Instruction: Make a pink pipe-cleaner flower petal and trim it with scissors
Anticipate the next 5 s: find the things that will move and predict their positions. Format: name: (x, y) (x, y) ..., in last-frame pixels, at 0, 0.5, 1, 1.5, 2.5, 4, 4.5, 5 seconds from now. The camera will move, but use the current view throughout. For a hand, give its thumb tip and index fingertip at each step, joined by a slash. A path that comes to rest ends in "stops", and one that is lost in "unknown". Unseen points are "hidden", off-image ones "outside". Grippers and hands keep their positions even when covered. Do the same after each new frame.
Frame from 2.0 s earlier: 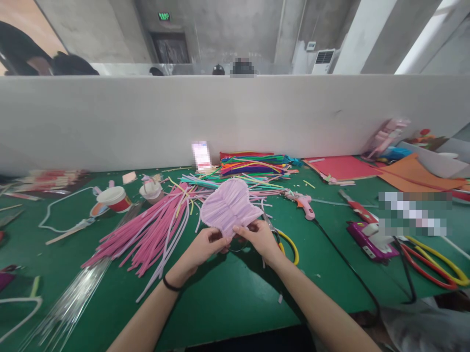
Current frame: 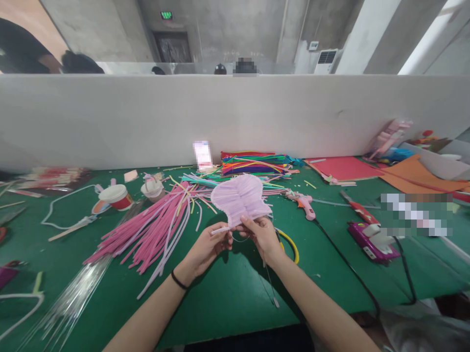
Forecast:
left hand: (230, 230)/(230, 233) (229, 229)/(233, 229) (231, 227)/(230, 234) (231, 226)/(227, 234) (223, 222)/(223, 225) (236, 230)/(236, 238) stops
right hand: (241, 218)/(240, 217) (243, 217)/(241, 218) (241, 219)/(240, 220) (252, 212)/(244, 219) (249, 215)/(243, 214) (236, 224)/(234, 224) stops

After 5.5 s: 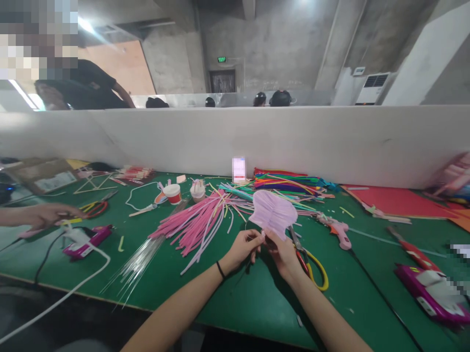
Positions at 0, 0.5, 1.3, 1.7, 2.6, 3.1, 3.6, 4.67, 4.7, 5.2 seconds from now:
light pink pipe-cleaner petal: (273, 212) (272, 215) (269, 215) (269, 214) (262, 210) (256, 207) (257, 210) (265, 215) (265, 214) (236, 196)
left hand: (266, 237)/(263, 244) (264, 236)/(262, 244) (264, 235)/(260, 242) (262, 234)/(258, 238) (255, 225)/(251, 232) (250, 222)/(248, 227) (254, 226)/(250, 230) (253, 226)/(252, 231) (253, 226)/(253, 230) (240, 214)/(237, 209)
right hand: (267, 231)/(266, 230) (266, 232)/(266, 232) (265, 232)/(263, 232) (270, 229)/(268, 226) (270, 228)/(260, 231) (268, 230)/(262, 237) (272, 231)/(269, 227) (270, 237)/(264, 230) (270, 237)/(264, 230) (294, 249)/(302, 247)

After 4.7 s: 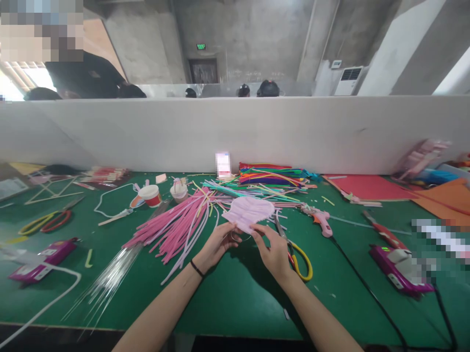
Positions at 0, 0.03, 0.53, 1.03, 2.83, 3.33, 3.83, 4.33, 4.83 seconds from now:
light pink pipe-cleaner petal: (248, 213) (248, 212) (216, 195) (225, 196) (238, 231) (241, 231) (249, 218) stops
scissors with red and yellow handles: (294, 252) (294, 252) (283, 245) (285, 247) hidden (266, 232) (277, 216) (272, 227) (274, 227)
left hand: (237, 225)/(237, 229) (237, 225)/(238, 229) (223, 214)/(220, 208) (227, 216)/(224, 209) (210, 213)/(232, 222) (206, 209)/(229, 210) (212, 210)/(209, 199) (261, 225)/(259, 229) (259, 223)/(254, 229)
right hand: (255, 235)/(249, 228) (254, 234)/(249, 228) (279, 243)/(287, 240) (294, 261)/(290, 245) unknown

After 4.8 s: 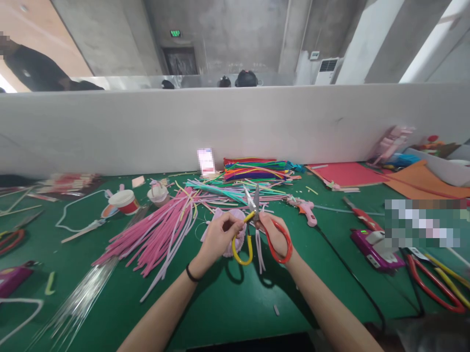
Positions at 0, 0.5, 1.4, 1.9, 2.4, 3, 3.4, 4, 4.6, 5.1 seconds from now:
light pink pipe-cleaner petal: (231, 220) (231, 220) (231, 220) (231, 220) (231, 220) (231, 220) (231, 220) (231, 220) (231, 220) (229, 231)
scissors with red and yellow handles: (259, 226) (262, 222) (246, 243) (249, 234) (251, 233) (258, 218) (264, 220) (264, 217) (257, 220) (253, 220)
left hand: (245, 222)/(240, 229) (246, 223)/(239, 229) (244, 226)/(240, 240) (241, 223)/(234, 239) (240, 222)/(235, 240) (232, 216)/(232, 230) (237, 219)/(242, 230) unknown
right hand: (261, 212)/(263, 230) (266, 208)/(268, 225) (243, 229)/(247, 245) (249, 221)/(250, 239) (255, 219)/(256, 237) (272, 204)/(259, 219) (250, 225)/(245, 218) (258, 224)/(263, 217) (252, 226)/(256, 219) (249, 225)/(252, 220)

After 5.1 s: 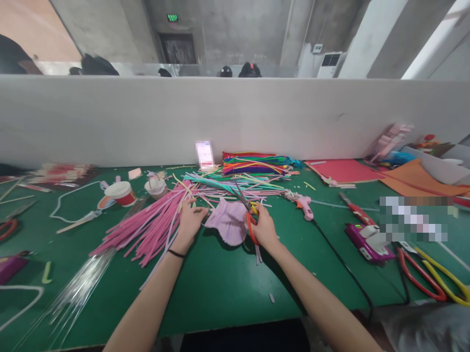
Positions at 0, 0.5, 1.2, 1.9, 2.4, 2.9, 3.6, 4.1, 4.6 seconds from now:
light pink pipe-cleaner petal: (228, 222) (238, 217) (240, 227) (237, 232) (238, 236) (233, 224) (239, 226) (244, 226) (243, 227)
scissors with red and yellow handles: (251, 213) (259, 209) (267, 210) (264, 211) (264, 211) (261, 211) (261, 209) (265, 204) (267, 202)
left hand: (209, 209)/(197, 201) (215, 206)/(209, 202) (220, 207)/(218, 205) (225, 214)/(223, 214) (227, 219)/(224, 220) (221, 210)/(216, 216) (226, 213)/(219, 216) stops
right hand: (247, 218)/(250, 213) (251, 211)/(256, 205) (254, 210)/(260, 205) (250, 214)/(254, 206) (250, 213)/(254, 207) (257, 215)/(263, 207) (255, 211)/(262, 201) (262, 205)/(265, 199) (265, 203)/(266, 197)

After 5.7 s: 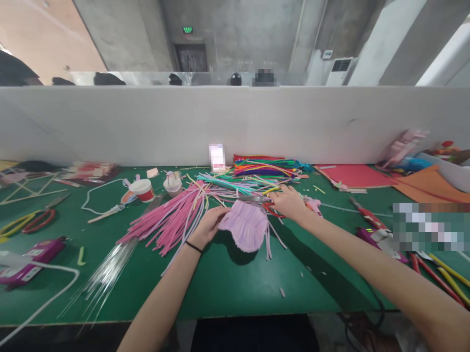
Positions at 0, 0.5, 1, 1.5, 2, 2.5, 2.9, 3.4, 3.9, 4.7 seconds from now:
light pink pipe-cleaner petal: (245, 226) (243, 225) (241, 231) (241, 236) (242, 238) (243, 239) (243, 240) (243, 240) (246, 241) (247, 229)
scissors with red and yellow handles: (270, 200) (280, 197) (275, 216) (283, 218) stops
left hand: (232, 210)/(230, 213) (232, 210)/(228, 213) (232, 211)/(227, 214) (234, 213)/(233, 216) (237, 215)/(235, 218) (237, 215)/(235, 218) (238, 215)/(236, 219) (239, 216)/(237, 219) (240, 217)/(239, 219) (235, 208)/(237, 213)
right hand: (269, 204)/(272, 197) (275, 199)/(282, 196) (269, 217)/(277, 223) (250, 206)/(247, 211) (251, 209)/(250, 213) (252, 210)/(251, 213) (252, 211)/(251, 214) (253, 212)/(254, 215) (253, 211)/(256, 216) (259, 204)/(258, 209)

